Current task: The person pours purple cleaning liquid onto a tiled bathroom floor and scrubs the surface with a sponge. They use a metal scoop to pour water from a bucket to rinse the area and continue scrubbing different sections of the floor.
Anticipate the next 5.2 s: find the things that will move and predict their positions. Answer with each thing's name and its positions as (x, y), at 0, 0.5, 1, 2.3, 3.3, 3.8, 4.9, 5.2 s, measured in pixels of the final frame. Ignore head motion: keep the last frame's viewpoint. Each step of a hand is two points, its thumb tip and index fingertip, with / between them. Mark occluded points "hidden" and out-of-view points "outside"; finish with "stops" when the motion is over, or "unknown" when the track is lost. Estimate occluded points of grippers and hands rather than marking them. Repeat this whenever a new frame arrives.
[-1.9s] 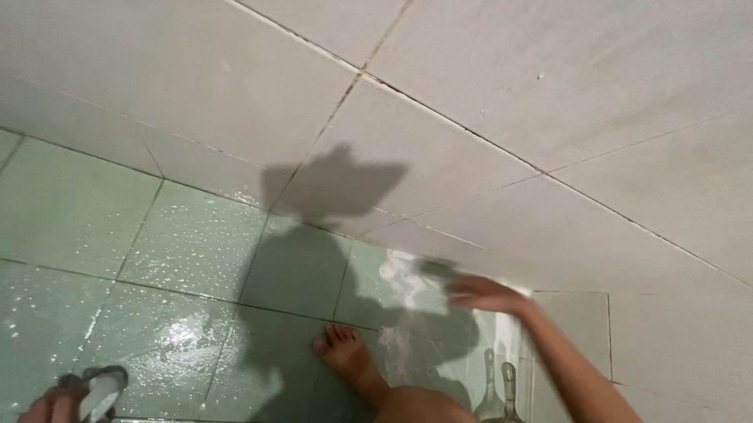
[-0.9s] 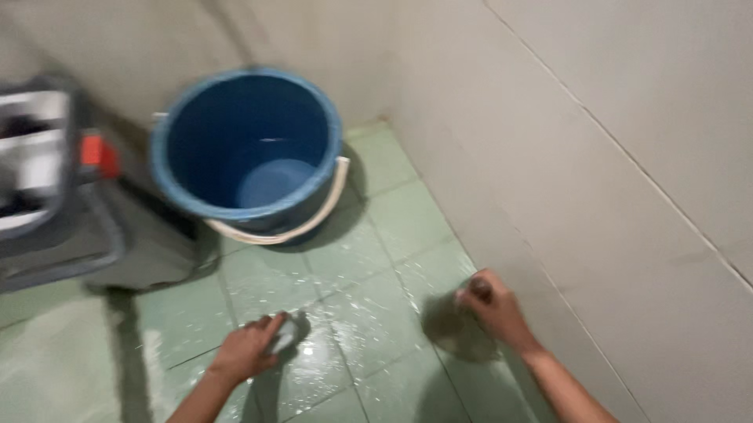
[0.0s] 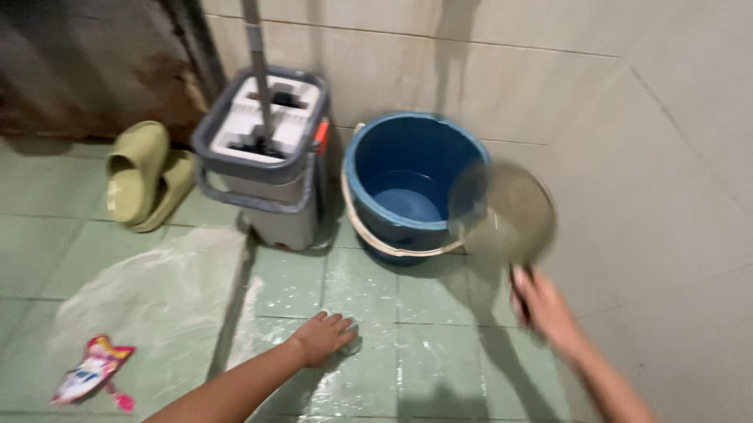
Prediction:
pale scrub brush: (348, 340) (241, 311) stops
translucent olive water scoop: (504, 216) (407, 194) (435, 118) (532, 251) (519, 339) stops
blue bucket with white handle: (412, 186) (412, 186) (412, 186) (412, 186) (371, 195) (275, 218) outside outside
left hand: (327, 349)/(350, 331) (336, 354)/(342, 340) (317, 315)/(326, 305) (343, 198)/(333, 193) (317, 223)/(290, 195) (221, 239)/(206, 239) outside outside
right hand: (517, 276)/(511, 288) (428, 206)/(430, 205) (491, 162)/(492, 181) (519, 295)/(526, 306) (442, 199)/(443, 204) (353, 190)/(352, 189) (149, 187)/(155, 189) (17, 184)/(44, 196)

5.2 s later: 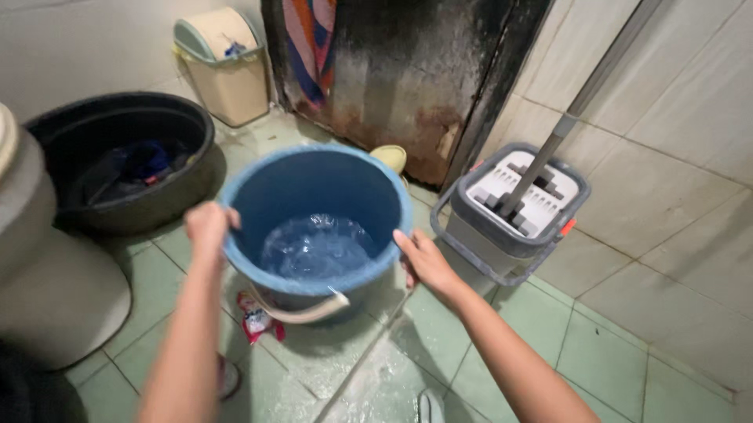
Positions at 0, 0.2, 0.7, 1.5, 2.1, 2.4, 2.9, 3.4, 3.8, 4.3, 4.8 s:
blue bucket with white handle: (316, 228) (295, 221) (423, 298) stops
purple cleaner bottle: (226, 376) (226, 376) (248, 365) outside outside outside outside outside outside outside outside
red bottle cap: (172, 381) (172, 381) (223, 357) hidden hidden hidden hidden hidden hidden hidden hidden
left hand: (227, 212)/(233, 215) (209, 215)/(200, 222) (246, 335)/(241, 337) outside outside outside outside outside outside outside outside
right hand: (403, 234)/(406, 245) (437, 302)/(442, 300) outside outside outside outside outside outside outside outside outside

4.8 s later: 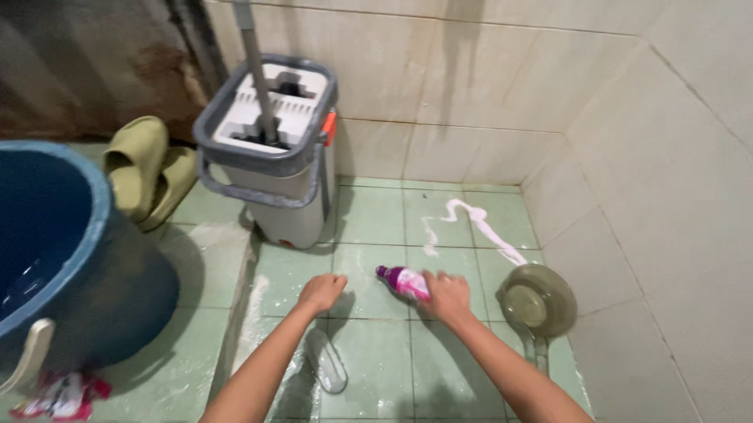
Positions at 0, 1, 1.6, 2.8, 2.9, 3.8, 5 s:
pale scrub brush: (326, 361) (326, 361) (326, 361) (304, 290) (327, 247) (360, 253) (421, 164)
purple cleaner bottle: (411, 284) (407, 269) (342, 234) (143, 214) stops
red bottle cap: hidden hidden (297, 180) (108, 195) stops
left hand: (343, 278)/(336, 290) (365, 213)/(362, 220) (323, 167)/(317, 184) (252, 213)/(233, 205) (283, 240)/(273, 230) (316, 278)/(295, 263) (343, 264)/(317, 249)
right hand: (423, 300)/(426, 275) (419, 274)/(407, 262) (364, 219)/(339, 242) (308, 297)/(298, 275) (323, 260)/(316, 238) (371, 253)/(373, 232) (412, 178)/(427, 164)

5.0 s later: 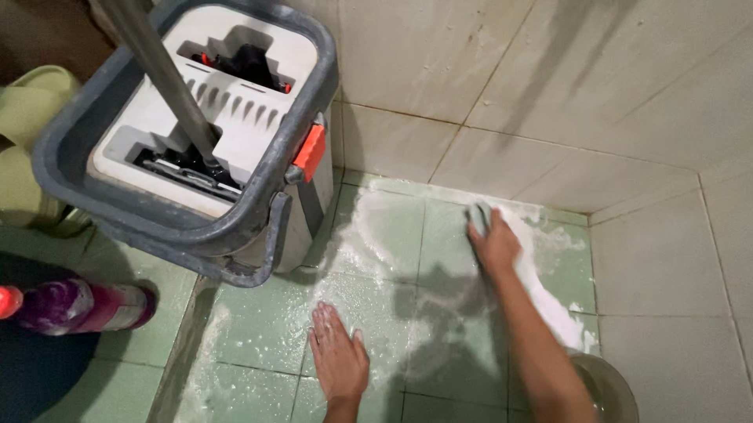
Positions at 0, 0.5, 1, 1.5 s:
pale scrub brush: (480, 222) (421, 195) (431, 217) (220, 378)
left hand: (357, 332)/(328, 306) (358, 324)/(331, 300) (346, 343)/(316, 325) (203, 391)/(184, 367)
right hand: (463, 235)/(484, 222) (406, 212)/(425, 191) (422, 227)/(443, 206) outside/(233, 408)

